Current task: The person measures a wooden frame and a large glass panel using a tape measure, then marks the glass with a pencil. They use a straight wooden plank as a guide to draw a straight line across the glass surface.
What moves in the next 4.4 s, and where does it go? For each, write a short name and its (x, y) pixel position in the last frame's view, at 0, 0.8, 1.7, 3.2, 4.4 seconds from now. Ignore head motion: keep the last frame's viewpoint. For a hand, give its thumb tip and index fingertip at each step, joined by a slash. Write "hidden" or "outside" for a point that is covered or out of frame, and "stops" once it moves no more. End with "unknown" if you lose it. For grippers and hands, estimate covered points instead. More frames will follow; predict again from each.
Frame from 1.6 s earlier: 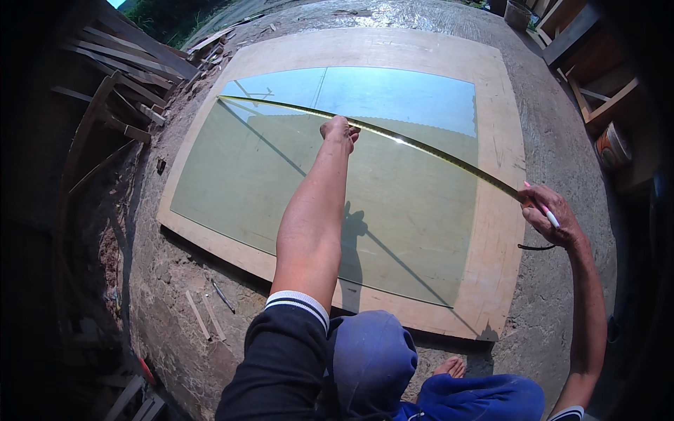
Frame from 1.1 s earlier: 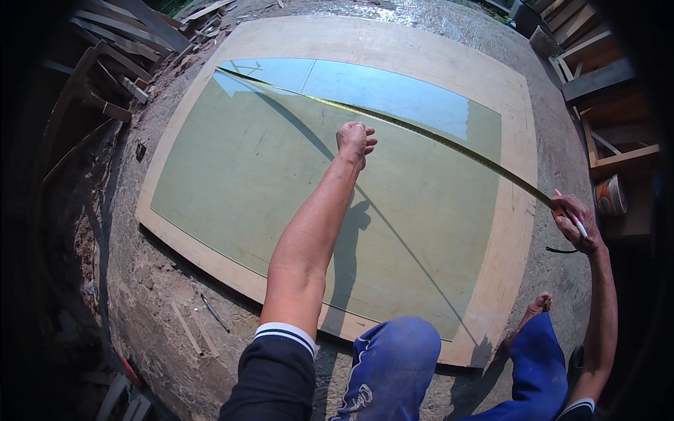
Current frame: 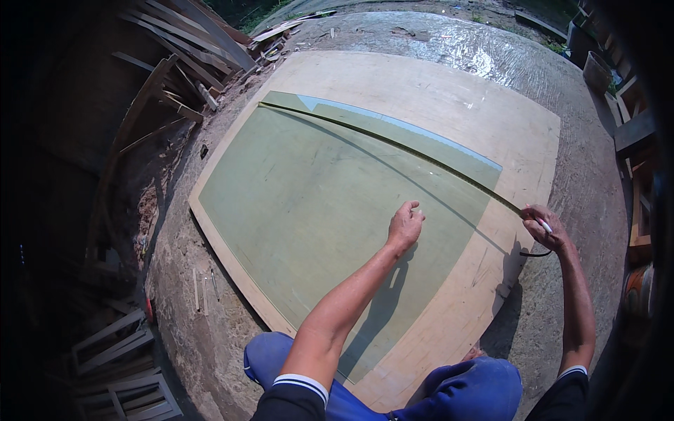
pink and white pen: (543, 224) (532, 220) (537, 216) (469, 182) (465, 183)
left hand: (420, 212)/(416, 203) (479, 221)/(476, 198) (502, 218)/(500, 190) unknown
right hand: (528, 225)/(527, 215) (523, 221)/(520, 210) (526, 220)/(528, 203) (457, 175)/(458, 176) (455, 176)/(456, 175)

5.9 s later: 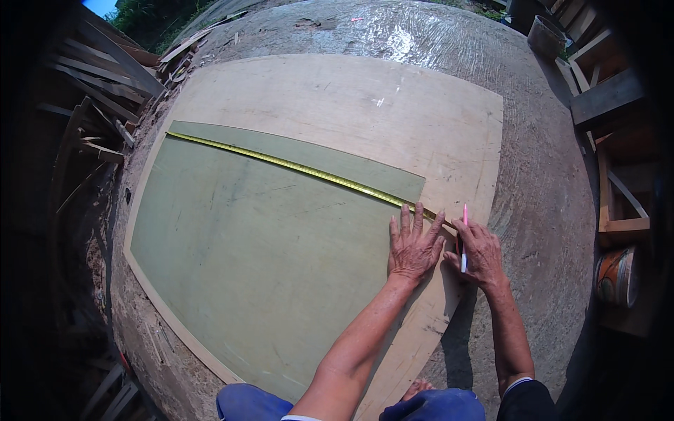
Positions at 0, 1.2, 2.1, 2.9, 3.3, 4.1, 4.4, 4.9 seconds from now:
orange and blue tape measure: (461, 246) (358, 390) outside (343, 419) (341, 419) outside outside hidden
pink and white pen: (464, 238) (378, 386) outside (351, 409) (345, 409) hidden hidden hidden
left hand: (441, 239)/(442, 211) (219, 291)/(215, 283) outside outside outside outside outside (104, 389)/(112, 385)
right hand: (450, 256)/(459, 224) (356, 399)/(365, 365) outside (345, 416)/(351, 398) outside/(345, 400) outside outside (115, 366)/(123, 364)

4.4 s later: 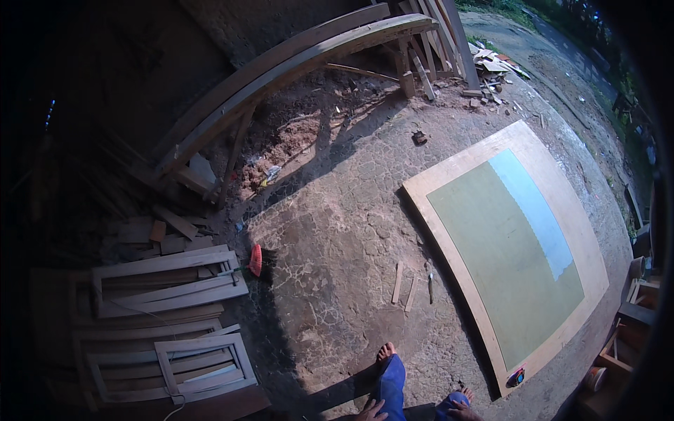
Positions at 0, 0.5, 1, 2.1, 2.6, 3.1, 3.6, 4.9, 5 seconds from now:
long thin wooden strip: hidden hidden hidden (263, 55) (263, 55) (265, 60) (253, 49) (249, 63) (249, 63)
left hand: (388, 414)/(382, 399) (339, 317)/(334, 311) (287, 204)/(287, 205) (282, 88)/(267, 96) (282, 89)/(270, 97) (283, 88)/(270, 96) (286, 92)/(272, 96) (255, 107)/(240, 124) (255, 114)/(237, 128)
right hand: (447, 412)/(452, 401) (412, 303)/(415, 303) (400, 166)/(401, 170) (284, 47)/(283, 48) (289, 56)/(286, 56) (283, 51)/(281, 50) (286, 29)/(283, 28) (325, 61)/(315, 61) (325, 63)/(315, 63)

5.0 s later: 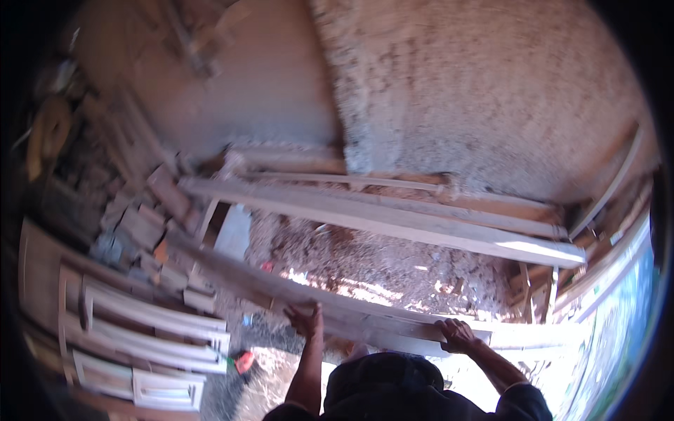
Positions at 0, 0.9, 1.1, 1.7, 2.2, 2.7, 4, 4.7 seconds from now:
wooden straightedge plank with black bands: (369, 322) (466, 329) (465, 324) (461, 363) (433, 410) outside outside outside
left hand: (319, 305)/(286, 304) (397, 283)/(378, 264) (401, 282)/(384, 266) (367, 288)/(371, 280) (329, 310)/(344, 309) (384, 385)/(390, 382) outside outside
right hand: (442, 344)/(438, 324) (411, 326)/(413, 315) (407, 320)/(410, 309) (407, 349)/(415, 341) (420, 411)/(433, 406) outside outside outside

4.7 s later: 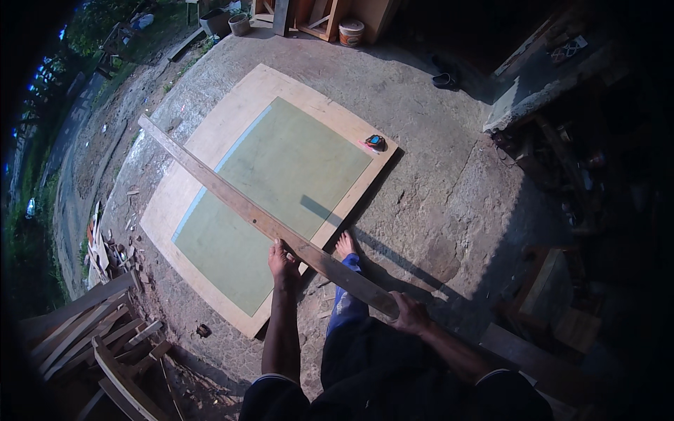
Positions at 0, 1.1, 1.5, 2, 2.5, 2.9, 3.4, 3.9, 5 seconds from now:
wooden straightedge plank with black bands: (311, 253) (341, 182) (332, 175) (332, 173) (328, 172) (319, 166) (314, 163) (318, 165) (326, 167)
left hand: (277, 240)/(281, 241) (316, 176)/(320, 178) (308, 167)/(311, 170) (311, 158)/(311, 163) (307, 164)/(310, 164) (309, 166)/(312, 167) (307, 163)/(311, 162) (312, 163)/(311, 162) (319, 162)/(305, 157)
right hand: (387, 317)/(392, 291) (397, 218)/(397, 200) (376, 207)/(377, 191) (371, 198)/(368, 188) (370, 198)/(365, 192) (378, 206)/(374, 193) (380, 209)/(377, 196) (362, 200)/(362, 188) (362, 201)/(364, 184)

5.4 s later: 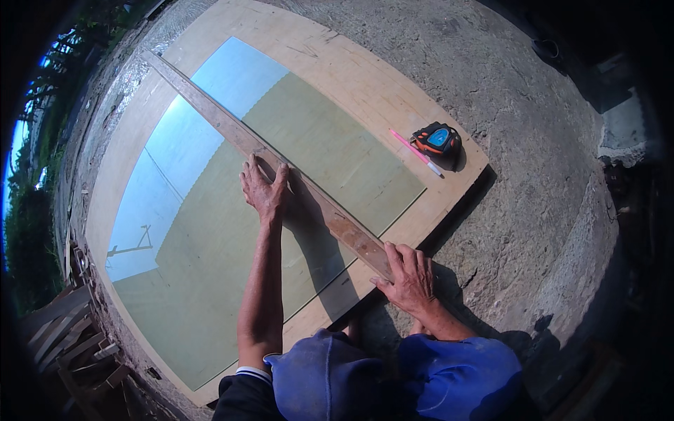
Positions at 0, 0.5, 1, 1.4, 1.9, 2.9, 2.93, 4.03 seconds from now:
wooden straightedge plank with black bands: (293, 184) (261, 155) (264, 144) (264, 144) (265, 144) (282, 167) (282, 167) (260, 139)
left hand: (285, 166)/(250, 156) (257, 126)/(223, 121) (262, 124)/(224, 113) (262, 125)/(226, 114) (262, 125)/(233, 116) unknown

